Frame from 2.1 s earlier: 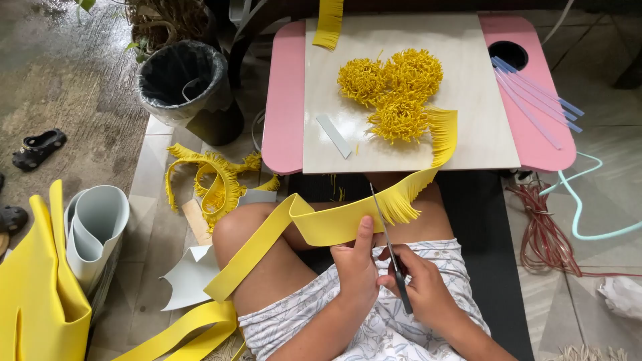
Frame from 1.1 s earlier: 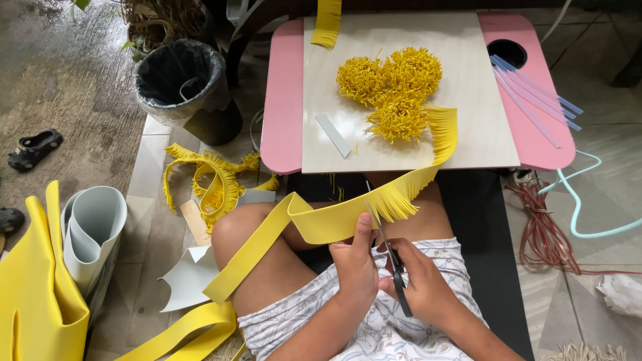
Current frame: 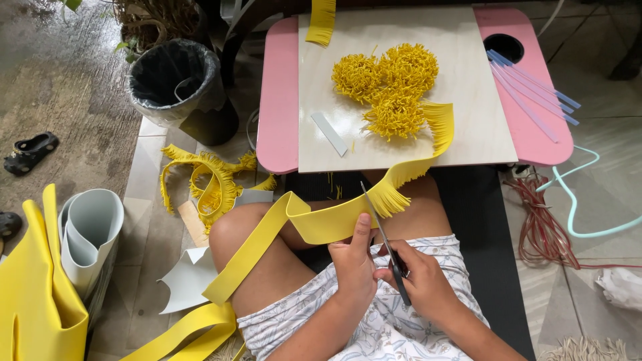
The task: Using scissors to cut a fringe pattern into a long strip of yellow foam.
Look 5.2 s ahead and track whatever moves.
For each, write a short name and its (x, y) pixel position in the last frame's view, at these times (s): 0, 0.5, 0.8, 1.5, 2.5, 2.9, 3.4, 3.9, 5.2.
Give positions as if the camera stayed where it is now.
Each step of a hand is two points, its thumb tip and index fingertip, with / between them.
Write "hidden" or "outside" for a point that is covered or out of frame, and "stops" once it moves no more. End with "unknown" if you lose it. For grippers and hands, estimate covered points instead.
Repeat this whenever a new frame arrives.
left hand: (364, 219)/(364, 214) (366, 220)/(366, 215) (364, 221)/(364, 216) (358, 221)/(362, 214) (363, 221)/(365, 215) (363, 221)/(362, 216) (365, 221)/(364, 217) (366, 220)/(367, 215) (382, 232)/(383, 232)
right hand: (374, 277)/(380, 254) (373, 277)/(380, 251) (373, 282)/(378, 253) (374, 277)/(380, 254) (375, 285)/(380, 249) (377, 280)/(379, 258) (375, 277)/(380, 254) (375, 275)/(382, 251) (394, 274)/(386, 253)

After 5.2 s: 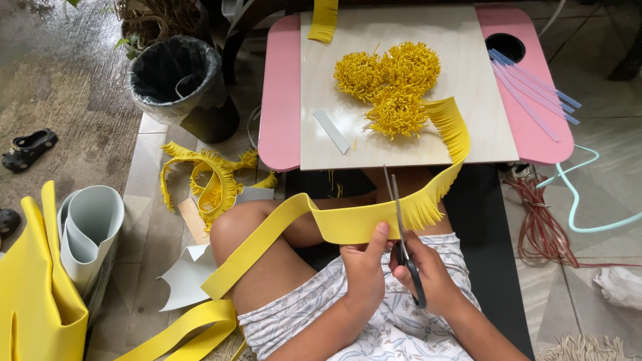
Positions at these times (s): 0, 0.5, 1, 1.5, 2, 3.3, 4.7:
long yellow foam strip: (346, 226) (350, 230) (342, 226) (333, 223) (332, 221) stops
left hand: (383, 228)/(384, 229) (387, 232)/(385, 229) (377, 224)/(376, 222) (368, 217)/(367, 216) (367, 217)/(365, 215) (366, 216)/(361, 217) (360, 214)/(360, 209)
right hand: (395, 270)/(386, 250) (396, 269)/(389, 248) (399, 272)/(382, 246) (385, 280)/(373, 247) (384, 274)/(378, 253) (374, 271)/(381, 250) (378, 271)/(380, 253)

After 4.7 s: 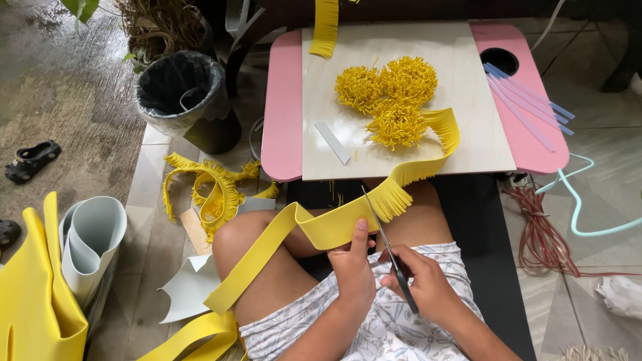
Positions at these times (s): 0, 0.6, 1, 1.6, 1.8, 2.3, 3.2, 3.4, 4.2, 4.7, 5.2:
long yellow foam strip: (331, 230) (331, 230) (334, 230) (335, 232) (335, 231) (333, 231) (354, 238) (355, 238) (359, 236) (376, 220) (388, 212)
black-handled scissors: (392, 258) (392, 257) (393, 256) (393, 255) (393, 258) (393, 255) (404, 256) (405, 256) (408, 254) (454, 228) (484, 226)
left hand: (361, 224)/(361, 219) (363, 226)/(361, 220) (366, 226)/(364, 224) (367, 227)/(365, 223) (367, 228)/(363, 223) (367, 227)/(365, 223) (390, 237)/(383, 232) (391, 237)/(384, 234) (384, 236)/(377, 213) (251, 246)/(233, 215) (205, 249)/(203, 225)
right hand: (380, 281)/(381, 263) (377, 280)/(384, 262) (375, 281)/(383, 259) (377, 283)/(385, 259) (377, 283)/(384, 261) (378, 282)/(386, 258) (398, 279)/(386, 259) (400, 278)/(387, 260) (404, 271)/(389, 255) (440, 246)/(427, 235) (469, 244)/(452, 234)

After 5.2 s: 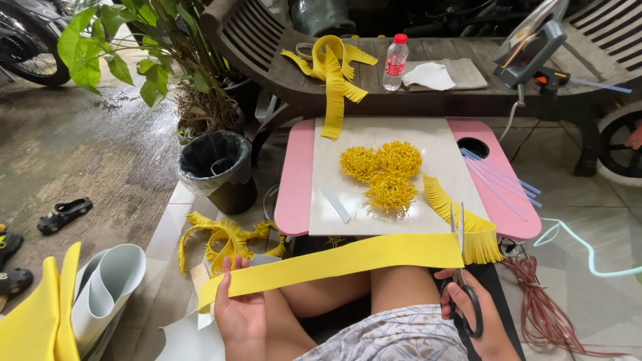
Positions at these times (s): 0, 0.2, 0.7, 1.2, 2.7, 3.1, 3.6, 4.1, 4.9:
long yellow foam strip: (381, 253) (384, 254) (370, 254) (375, 249) (396, 250) stops
left hand: (228, 277)/(226, 259) (226, 288)/(234, 277) (157, 317)/(168, 294) (151, 319)/(158, 298) (148, 319)/(156, 307) (150, 317)/(158, 305) stops
right hand: (450, 283)/(437, 277) (450, 285)/(437, 279) (447, 285)/(434, 281) (458, 279)/(446, 271) stops

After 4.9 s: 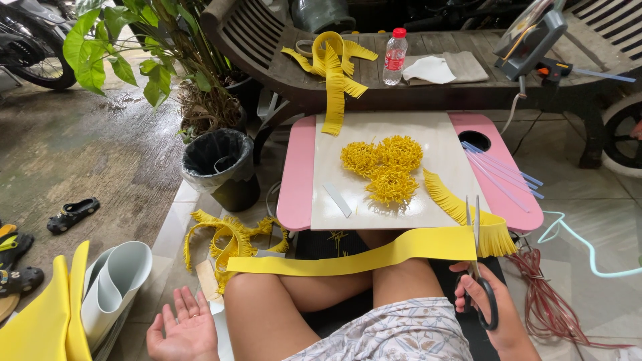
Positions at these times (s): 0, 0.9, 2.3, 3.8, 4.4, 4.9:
long yellow foam strip: (401, 248) (397, 252) (359, 269) (337, 285) (330, 283) (328, 283)
black-handled scissors: (475, 262) (465, 267) (416, 286) (401, 292) (398, 298) (395, 297)
left hand: (158, 318)/(165, 306) (161, 318)/(169, 304) (378, 315)/(355, 270) (368, 277)/(368, 271) (360, 266)/(360, 267) (359, 264)/(357, 268)
right hand: (464, 276)/(453, 269) (458, 281)/(448, 269) (416, 310)/(401, 298) (392, 315)/(387, 295) (399, 323)/(380, 305) (393, 322)/(383, 309)

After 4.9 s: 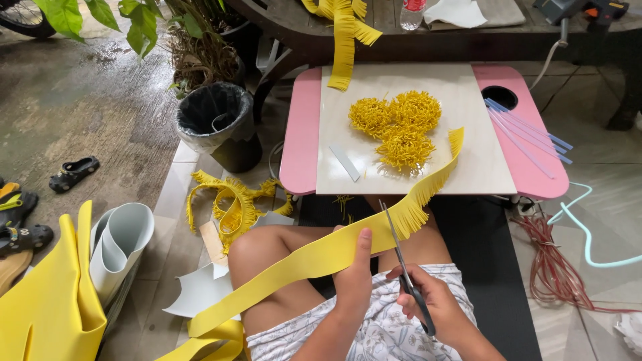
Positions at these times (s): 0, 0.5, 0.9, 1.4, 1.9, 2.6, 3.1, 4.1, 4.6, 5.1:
right hand: (400, 293)/(389, 278) (409, 299)/(389, 281) (391, 296)/(390, 281) stops

